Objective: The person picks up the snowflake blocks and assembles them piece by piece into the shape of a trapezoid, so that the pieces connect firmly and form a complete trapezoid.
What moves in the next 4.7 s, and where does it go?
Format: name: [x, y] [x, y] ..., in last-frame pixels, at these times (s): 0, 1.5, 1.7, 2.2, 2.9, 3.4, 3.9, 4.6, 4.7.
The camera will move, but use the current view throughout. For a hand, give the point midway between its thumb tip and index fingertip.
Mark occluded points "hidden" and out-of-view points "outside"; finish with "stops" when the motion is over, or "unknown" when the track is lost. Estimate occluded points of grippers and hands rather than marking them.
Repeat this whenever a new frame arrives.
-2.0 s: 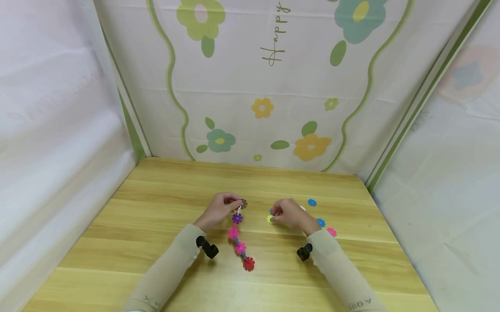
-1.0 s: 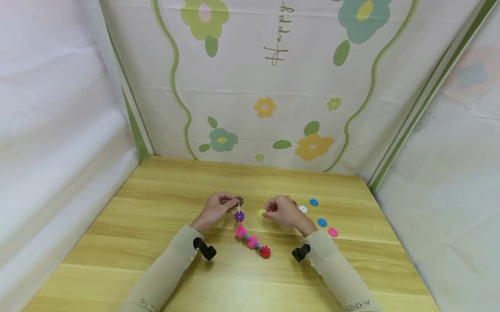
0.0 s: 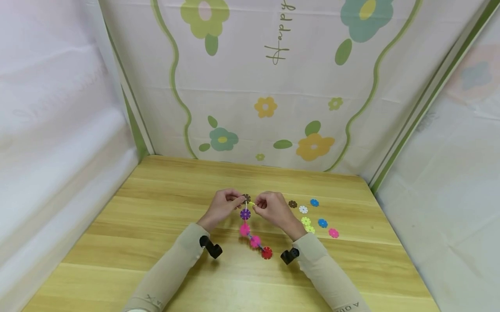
multicolored snowflake block chain: [245, 230] [250, 230] [253, 231] [259, 232] [259, 235] [259, 233] [261, 233] stops
yellow snowflake block: [252, 205] [251, 203] [252, 205] [253, 207] [252, 215] stops
blue snowflake block: hidden hidden hidden [276, 211] [277, 211] [270, 211] [264, 210] [260, 212] [259, 212]
left hand: [244, 200] [246, 202] [249, 203] [250, 209] [250, 215] stops
right hand: [254, 209] [252, 207] [252, 208] [266, 205] [276, 214] [271, 213] [265, 213] [261, 214] [260, 214]

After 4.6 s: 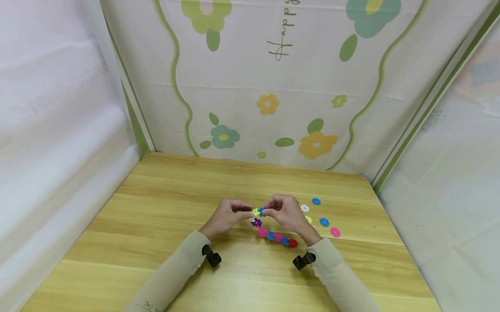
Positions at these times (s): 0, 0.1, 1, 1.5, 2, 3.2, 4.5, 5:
yellow snowflake block: [255, 211] [256, 211] hidden hidden hidden hidden [245, 208] [246, 209]
blue snowflake block: [262, 211] [260, 211] [256, 210] [256, 212] [257, 210] [257, 210] [250, 205] [252, 205]
blue snowflake block: hidden hidden [283, 206] [283, 205] [274, 204] [262, 211] [256, 201] [259, 203]
left hand: [255, 214] [254, 214] [255, 211] [256, 213] [256, 210] [254, 209] [248, 204] [251, 205]
right hand: [263, 213] [262, 213] [278, 203] [283, 207] [275, 204] [263, 209] [289, 216] [279, 216]

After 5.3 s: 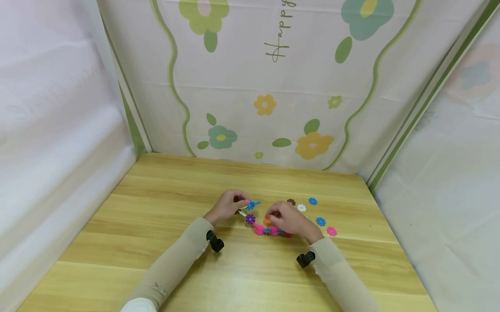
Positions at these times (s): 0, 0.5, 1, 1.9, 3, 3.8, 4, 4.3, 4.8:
orange snowflake block: [268, 220] [261, 220] [262, 222] [275, 202] [270, 204] stops
right hand: [266, 220] [255, 230] [252, 230] [275, 203] [270, 204] stops

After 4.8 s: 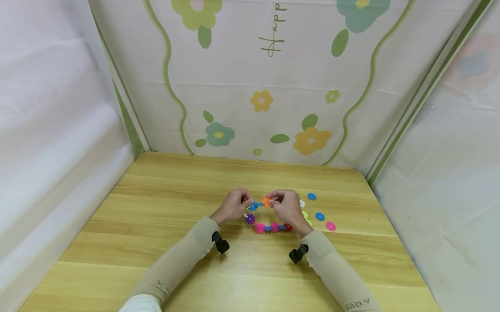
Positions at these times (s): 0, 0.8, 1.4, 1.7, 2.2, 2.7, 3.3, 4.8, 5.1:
left hand: [253, 204] [252, 204] [255, 206] [255, 205] [262, 210] [260, 210] [259, 203] [250, 217] [247, 217]
right hand: [268, 201] [268, 198] [268, 203] [266, 204] [265, 205] [263, 204] [268, 201] [292, 232] [285, 221]

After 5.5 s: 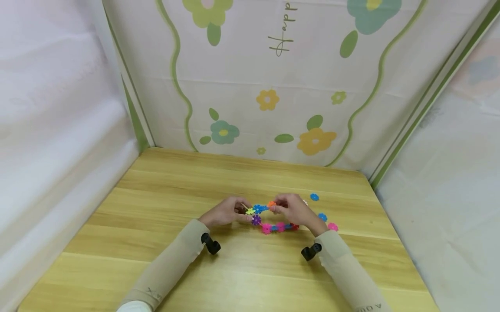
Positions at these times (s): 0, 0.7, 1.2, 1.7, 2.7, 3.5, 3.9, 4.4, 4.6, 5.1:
multicolored snowflake block chain: [266, 227] [269, 224] [273, 224] [273, 224] [273, 223] stops
yellow snowflake block: [250, 211] [256, 207] [259, 207] [259, 206] hidden hidden hidden hidden hidden hidden
blue snowflake block: [259, 209] [263, 204] [267, 204] [266, 203] [267, 203] [268, 202] [270, 202] hidden hidden hidden
orange snowflake block: [272, 205] [277, 196] [279, 196] [278, 196] [281, 196] stops
yellow snowflake block: [311, 224] [311, 224] [311, 224] [310, 224] [294, 199] [290, 193] stops
left hand: [252, 216] [276, 200] [281, 201] [278, 200] [280, 200] stops
right hand: [271, 211] [275, 201] [281, 199] [311, 221] [297, 201] [294, 195] stops

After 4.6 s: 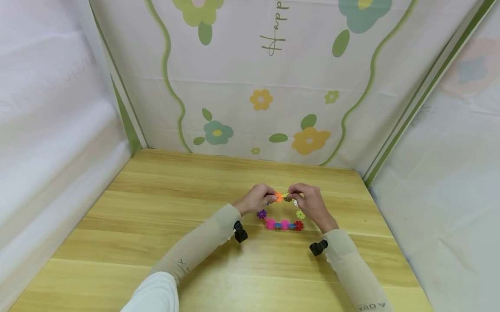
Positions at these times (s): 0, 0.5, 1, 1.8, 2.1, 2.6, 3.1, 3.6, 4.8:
multicolored snowflake block chain: [271, 223] [271, 224] [269, 224] [255, 227] [240, 225] [237, 224] [237, 224] [237, 224] [248, 232]
orange snowflake block: [279, 198] [278, 197] [277, 198] [264, 202] [251, 201] [246, 200] [247, 200] [246, 197] hidden
yellow snowflake block: [285, 195] [285, 195] [284, 197] [271, 202] [258, 200] [253, 199] stops
yellow snowflake block: [300, 214] [300, 214] [300, 214] [300, 214] [300, 214] [299, 214] [299, 215] [271, 203] [260, 198]
left hand: [278, 201] [277, 202] [274, 202] [261, 205] [249, 204] [244, 203] [246, 203] [248, 204] [253, 207]
right hand: [288, 195] [287, 195] [301, 209] [282, 229] [268, 227] [282, 215] [301, 218] [275, 204] [264, 198]

